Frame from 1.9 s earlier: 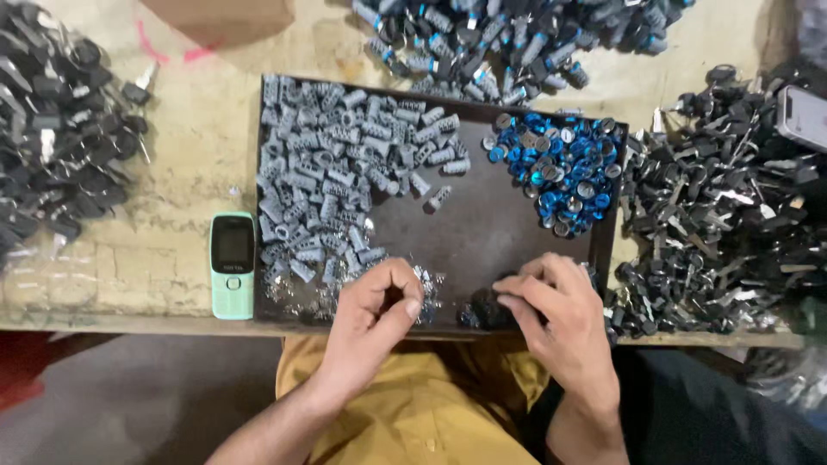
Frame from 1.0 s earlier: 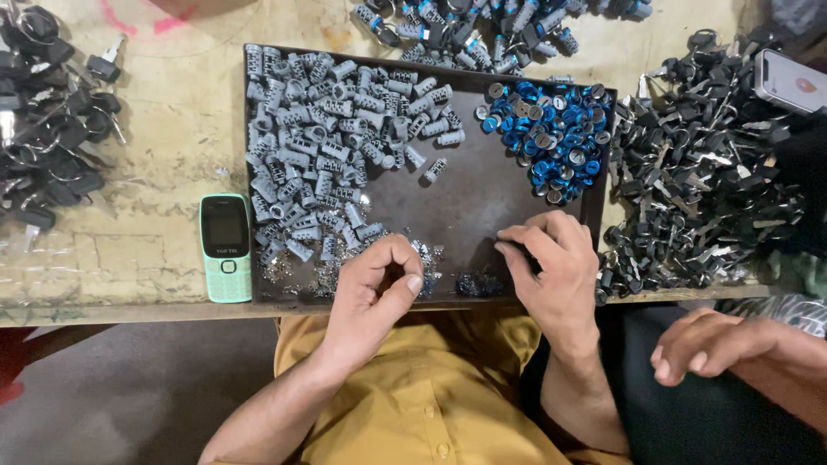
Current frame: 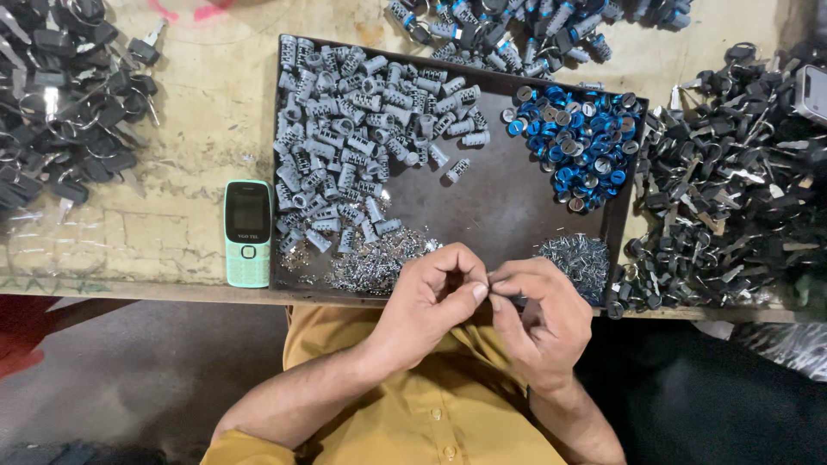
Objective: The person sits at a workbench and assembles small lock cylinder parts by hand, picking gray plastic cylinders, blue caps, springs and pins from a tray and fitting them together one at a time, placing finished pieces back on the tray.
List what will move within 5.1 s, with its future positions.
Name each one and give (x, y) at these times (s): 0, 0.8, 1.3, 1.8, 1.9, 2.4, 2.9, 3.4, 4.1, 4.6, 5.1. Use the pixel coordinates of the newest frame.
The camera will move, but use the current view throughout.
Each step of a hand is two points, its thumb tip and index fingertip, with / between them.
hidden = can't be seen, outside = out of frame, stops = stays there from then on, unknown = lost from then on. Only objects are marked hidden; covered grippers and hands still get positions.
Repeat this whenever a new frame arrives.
gray plastic lock cylinder: (457, 171) (457, 171) (457, 171) (457, 171) (457, 171) (457, 171) (457, 171) (457, 171) (457, 171) (457, 171) (501, 228)
left hand: (482, 288)/(476, 292) (486, 287)/(483, 292) (490, 288)/(489, 290) (494, 290)/(491, 292) (493, 289)/(491, 293) (489, 287)/(489, 287) (500, 290)/(496, 290) (514, 287)/(507, 292) (499, 277)/(499, 279) (469, 262)/(466, 269) (447, 266)/(439, 271)
right hand: (495, 292)/(503, 284) (504, 291)/(506, 281) (509, 293)/(509, 280) (510, 293)/(512, 288) (510, 293)/(512, 288) (550, 277)/(555, 259) (617, 282)/(623, 270) (538, 304)/(545, 300) (503, 287)/(522, 284) (526, 232)/(543, 219) (491, 235)/(485, 193)

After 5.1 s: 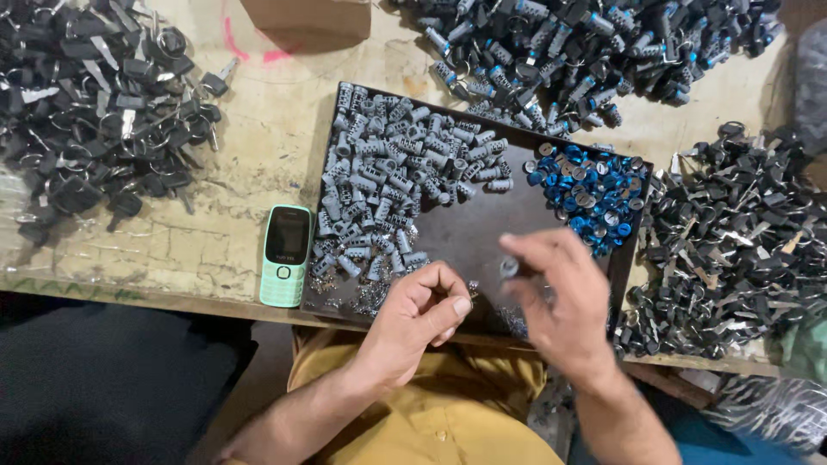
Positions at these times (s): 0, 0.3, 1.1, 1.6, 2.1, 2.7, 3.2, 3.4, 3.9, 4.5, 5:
gray plastic lock cylinder: (509, 267) (494, 320) (495, 332) (500, 320) hidden hidden hidden hidden (486, 344) hidden hidden
blue lock cap: hidden hidden hidden hidden (583, 234) (547, 281) (518, 320) stops
left hand: (467, 302)/(458, 305) (489, 315)/(481, 318) (511, 340)/(493, 336) (507, 341)/(524, 326) (492, 316)/(494, 311) (496, 312)/(498, 305) (521, 335)/(518, 323) (516, 334)/(514, 324) (509, 339)/(515, 292) (511, 327)/(517, 315) (510, 321)/(518, 313)
right hand: (508, 277)/(508, 240) (502, 322)/(508, 305) (523, 332)/(533, 325) (512, 334)/(537, 327) (572, 244)/(583, 225) (555, 279)/(555, 263) (523, 331)/(524, 306) (520, 330)/(526, 305) (494, 360)/(514, 323) (670, 265)/(686, 245) (626, 328)/(610, 321)

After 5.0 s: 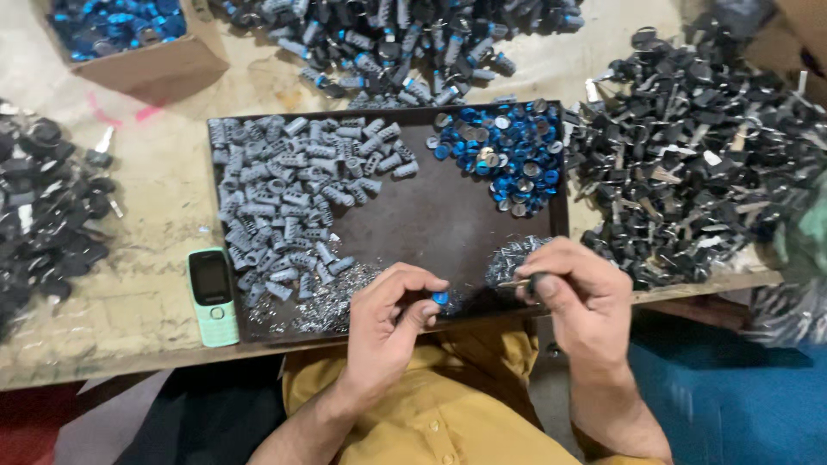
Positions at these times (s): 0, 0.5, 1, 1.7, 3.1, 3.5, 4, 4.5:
gray plastic lock cylinder: hidden hidden hidden (416, 301) hidden hidden (398, 194) (397, 187)
blue lock cap: (439, 298) (431, 303) (430, 300) (430, 297) (436, 315) (433, 326) (421, 255) (410, 185)
black-headed keys on a ring: (536, 283) (461, 305) (464, 306) (446, 292) (459, 311) (449, 316) (423, 188) (429, 177)
left hand: (434, 300)/(439, 289) (416, 302)/(426, 286) (422, 315)/(426, 289) (421, 311)/(416, 284) (418, 312)/(431, 308) (411, 332)/(416, 317) (336, 275)/(323, 262) (320, 277)/(313, 272)
right hand: (541, 277)/(528, 273) (465, 296)/(467, 299) (446, 299)/(452, 300) (446, 293)/(431, 257) (415, 333)/(439, 297) (438, 327)/(422, 290) (422, 222)/(402, 192) (406, 259)/(377, 253)

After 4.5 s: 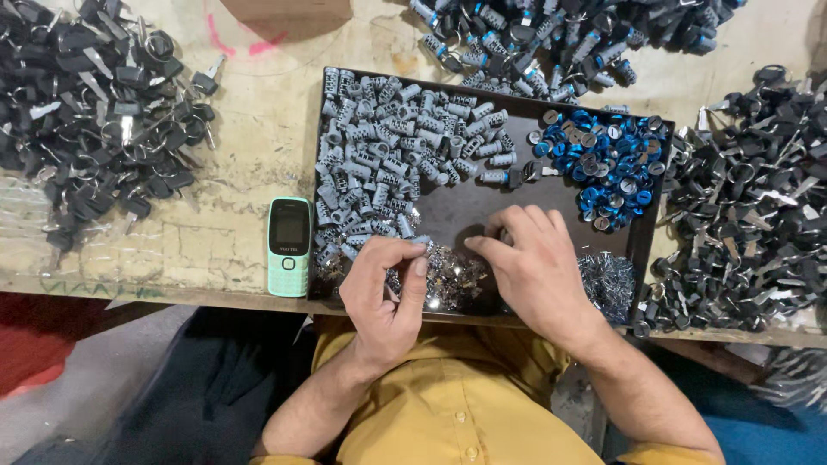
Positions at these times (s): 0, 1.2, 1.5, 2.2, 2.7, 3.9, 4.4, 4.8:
left hand: (421, 255)/(417, 249) (483, 313)/(475, 313) (486, 306)/(477, 311) (497, 305)/(496, 308) (500, 306)/(495, 309) (511, 315)/(507, 317) (505, 307)/(506, 308) (508, 302)/(507, 305)
right hand: (493, 254)/(468, 242) (546, 266)/(554, 254) (550, 261)/(555, 253) (511, 304)/(523, 303) (511, 305)/(518, 295) (535, 329)/(542, 323) (515, 313)/(532, 311) (516, 310)/(534, 308)

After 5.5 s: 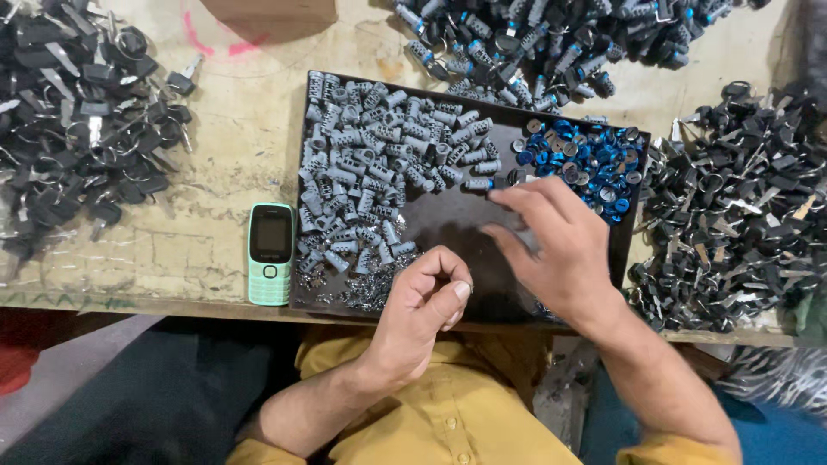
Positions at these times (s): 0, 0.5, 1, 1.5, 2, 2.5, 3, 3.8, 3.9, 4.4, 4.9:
gray plastic lock cylinder: (527, 240) (465, 280) (498, 305) (495, 318) (495, 321) hidden hidden hidden hidden hidden hidden
left hand: (467, 288)/(461, 292) (441, 282)/(437, 287) (483, 303)/(473, 306) (490, 317)/(472, 314) (489, 318)/(474, 315) (488, 317)/(488, 309) (467, 301)/(471, 286) (472, 303)/(475, 292) (471, 304)/(474, 293) (494, 322)/(490, 312) (492, 323)/(485, 308)
right hand: (492, 232)/(501, 196) (475, 283)/(483, 267) (499, 305)/(506, 290) (510, 311)/(513, 306) (505, 323)/(512, 312) (489, 319)/(504, 300) (561, 193)/(565, 175) (553, 191)/(545, 177) (552, 187)/(548, 179) (509, 319)/(507, 299) (494, 333)/(497, 310)

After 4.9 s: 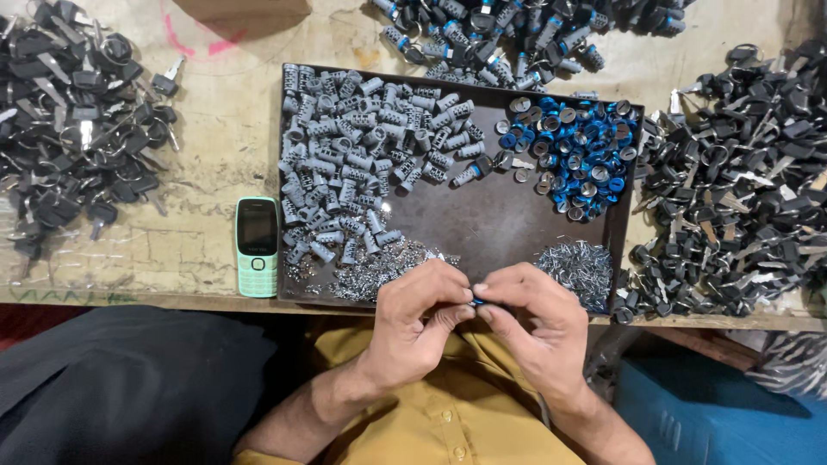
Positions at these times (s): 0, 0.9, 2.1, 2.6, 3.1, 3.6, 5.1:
black-headed keys on a ring: (498, 163) (484, 174) (506, 294) (502, 267) (504, 268) (525, 297) (501, 315)
gray plastic lock cylinder: hidden hidden (478, 287) (471, 259) (475, 259) (498, 311) hidden
blue lock cap: (477, 302) (446, 277) (493, 291) (483, 265) (488, 265) (509, 307) (478, 313)
left hand: (474, 306)/(464, 290) (449, 279)/(447, 269) (445, 303)/(425, 272) (347, 286)/(293, 264) (362, 283)/(319, 264) (493, 316)/(502, 297) (464, 306)/(477, 305)
right hand: (479, 317)/(480, 292) (500, 173)/(501, 153) (505, 286)/(503, 254) (494, 260)/(498, 246) (500, 261)/(503, 250) (520, 304)/(522, 269) (462, 330)/(493, 298)

